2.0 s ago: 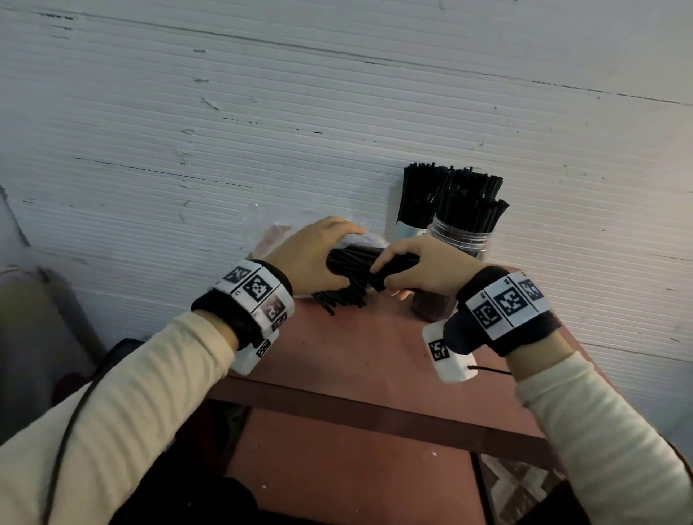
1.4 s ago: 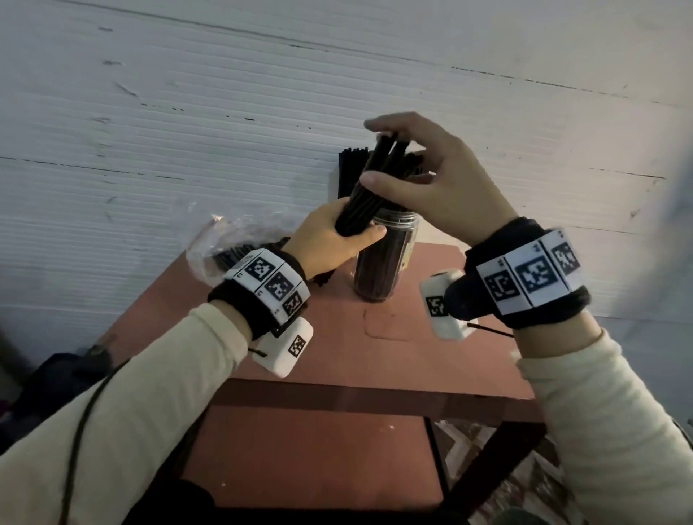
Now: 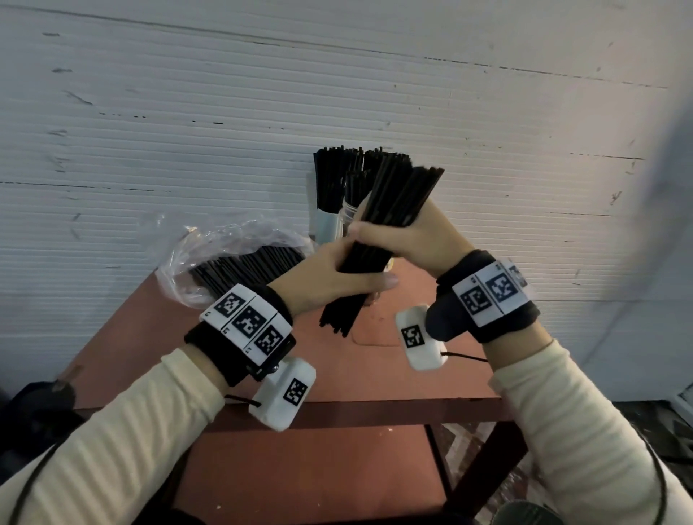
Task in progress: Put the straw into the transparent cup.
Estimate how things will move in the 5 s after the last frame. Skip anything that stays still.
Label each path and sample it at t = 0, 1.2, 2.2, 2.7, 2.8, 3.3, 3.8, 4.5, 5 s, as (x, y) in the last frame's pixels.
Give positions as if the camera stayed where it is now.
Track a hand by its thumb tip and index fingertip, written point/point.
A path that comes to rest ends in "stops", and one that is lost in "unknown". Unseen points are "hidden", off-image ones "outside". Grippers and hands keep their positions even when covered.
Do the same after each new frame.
bundle of black straws: (377, 240) (401, 150) (366, 203) (366, 208) hidden hidden hidden hidden hidden
bundle of black straws: hidden hidden hidden hidden hidden hidden hidden (245, 283) (253, 271)
transparent plastic cup: (353, 222) (367, 252) (366, 256) (365, 255) (360, 244) stops
left hand: (396, 283)/(388, 259) (392, 236)/(357, 191) (384, 237)/(356, 197) (374, 242)/(340, 188) (350, 234)/(328, 187) (210, 250)/(226, 233) (197, 256)/(226, 236) (189, 254)/(223, 228) (184, 252)/(216, 225)
right hand: (352, 229)/(354, 230) (382, 143)/(388, 146) (356, 171)/(347, 141) (355, 168)/(352, 137) (349, 168)/(342, 150) (260, 271)/(267, 269) (251, 277)/(269, 253) (238, 298)/(228, 272) (254, 282)/(241, 264)

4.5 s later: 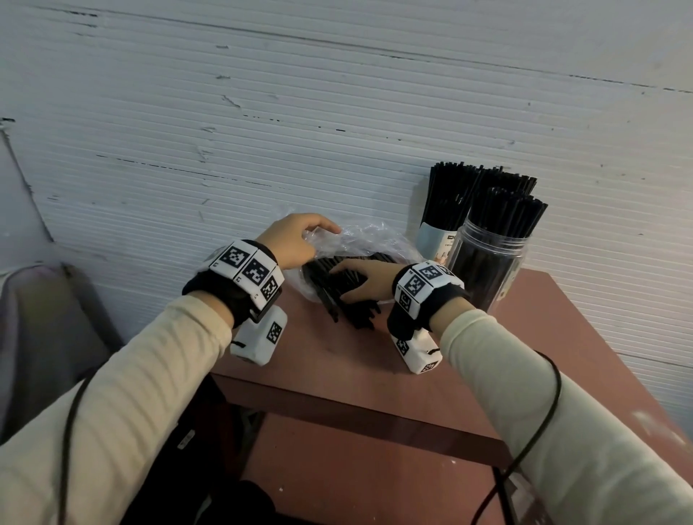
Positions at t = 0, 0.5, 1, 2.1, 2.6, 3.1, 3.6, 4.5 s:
bundle of black straws: (349, 286) (361, 275) (395, 278) (477, 279) (469, 281) (479, 287) (495, 292) (589, 144)
left hand: (308, 250)/(341, 231) (304, 248)/(335, 227) (370, 279)/(387, 234) (518, 281)/(498, 286) (498, 305)/(493, 290) (519, 308)/(486, 328) (527, 332)/(503, 335) (517, 257)/(485, 200)
right hand: (342, 299)/(333, 272) (361, 287)/(349, 267) (409, 303)/(387, 283) (500, 197)/(480, 205) (469, 242)/(455, 223) (468, 242)/(473, 210) (464, 296)/(472, 283) (579, 118)/(575, 133)

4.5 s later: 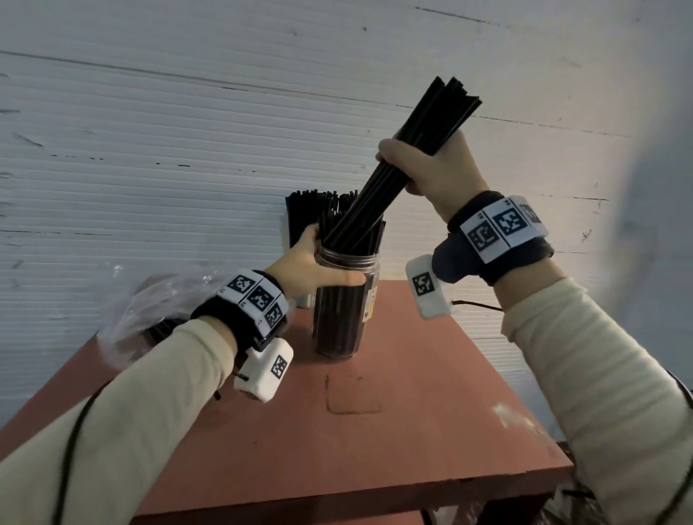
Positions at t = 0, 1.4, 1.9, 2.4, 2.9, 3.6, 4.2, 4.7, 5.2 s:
bundle of black straws: (396, 170) (376, 198) (355, 231) (337, 270) (332, 275) hidden hidden hidden hidden
bundle of black straws: (168, 329) (168, 329) (168, 329) (168, 329) (168, 329) (168, 329) (168, 329) (164, 352) (150, 361)
transparent plastic cup: (344, 306) (343, 316) (339, 317) (337, 320) (335, 322) (339, 298) stops
clear plastic bag: (160, 314) (160, 314) (160, 314) (160, 314) (160, 314) (176, 327) (175, 316) (168, 316) (167, 319)
left hand: (366, 282)/(336, 226) (347, 265)/(348, 247) (355, 281)/(336, 246) (350, 279)/(336, 254) (345, 283)/(336, 259) (179, 295)/(196, 278) (136, 309)/(191, 288) (141, 301)/(183, 276) (146, 307)/(181, 281)
right hand: (381, 147)/(385, 160) (354, 184)/(375, 195) (340, 187)/(367, 145) (333, 229)/(325, 216) (325, 252)/(324, 222) (234, 308)/(243, 318) (235, 334)/(257, 306) (236, 336)/(223, 327) (164, 364)/(175, 324)

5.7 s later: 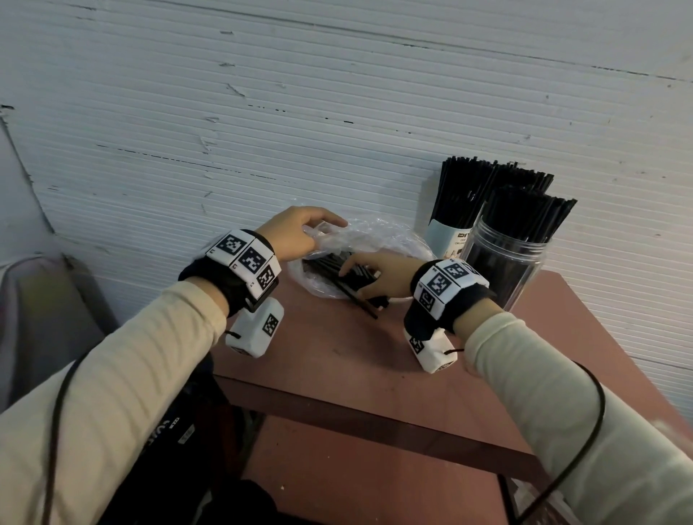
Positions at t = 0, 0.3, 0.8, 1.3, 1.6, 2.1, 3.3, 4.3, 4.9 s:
bundle of black straws: (352, 277) (366, 267) (407, 283) (503, 305) (592, 236) (555, 315) (295, 242) (510, 332) (536, 321)
single black straw: (355, 300) (355, 300) (355, 300) (355, 300) (355, 300) (355, 300) (335, 283) hidden hidden
left hand: (310, 243)/(347, 225) (312, 241)/(347, 223) (340, 249)/(359, 213) (435, 296)/(435, 275) (479, 239)/(451, 257) (489, 297)/(475, 307) (331, 215)/(340, 225) (479, 312)/(453, 297) (477, 325)/(464, 318)
right hand: (358, 295)/(342, 273) (372, 283)/(361, 275) (408, 296)/(395, 281) (449, 307)/(424, 282) (520, 176)/(501, 142) (456, 217)/(441, 203) (353, 289)/(351, 286) (414, 238)/(417, 206) (448, 241)/(444, 224)

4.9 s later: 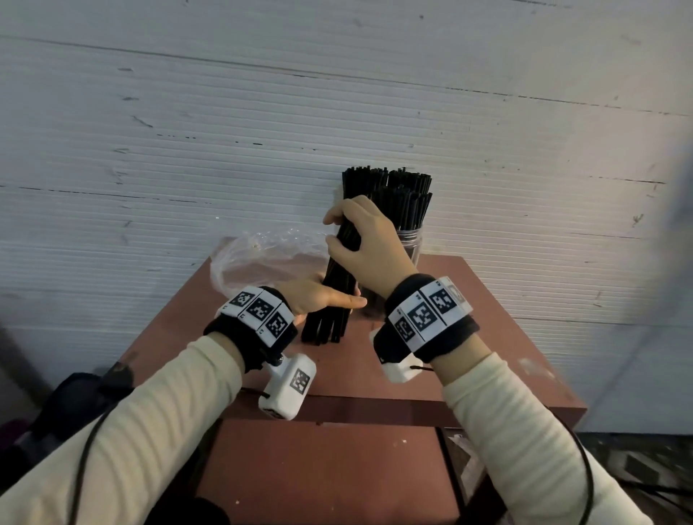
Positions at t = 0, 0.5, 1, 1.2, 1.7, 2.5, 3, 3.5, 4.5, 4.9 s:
bundle of black straws: (339, 276) (337, 253) (382, 252) (446, 172) (452, 139) (453, 146) (458, 152) (453, 152) (438, 157) (417, 185)
transparent plastic cup: (403, 254) (403, 254) (393, 268) (389, 274) (390, 274) (387, 291) (391, 293) stops
left hand: (369, 303)/(364, 301) (382, 265)/(357, 286) (408, 290)/(403, 281) (406, 252)/(368, 201) (429, 241)/(405, 205) (409, 237)/(404, 222) (407, 230)/(408, 220) (417, 241)/(410, 222) (399, 246)/(412, 231) (397, 258)/(403, 227)
right hand: (332, 236)/(327, 223) (326, 232)/(356, 180) (359, 244)/(378, 253) (416, 165)/(426, 179) (431, 125)/(435, 134) (432, 137)/(434, 146) (434, 141)/(437, 149) (431, 142)/(434, 153) (414, 151)/(421, 163) (389, 183)/(398, 193)

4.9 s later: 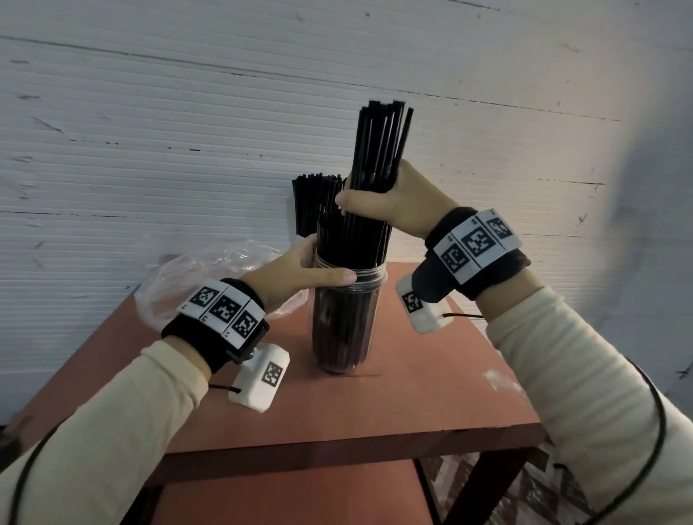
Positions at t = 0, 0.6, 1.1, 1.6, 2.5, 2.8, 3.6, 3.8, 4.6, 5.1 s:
bundle of black straws: (370, 195) (367, 207) (368, 213) (362, 234) (354, 251) stops
left hand: (352, 278)/(358, 241) (354, 277)/(344, 243) (356, 272)/(335, 235) stops
right hand: (337, 196)/(349, 206) (348, 173)/(391, 126) (372, 144)/(369, 112) (360, 174)/(355, 148) (376, 201)/(370, 188) (373, 207)/(367, 195) (388, 229)/(392, 228) (387, 230)/(383, 232) (385, 247)/(388, 248) (360, 212)/(349, 192)

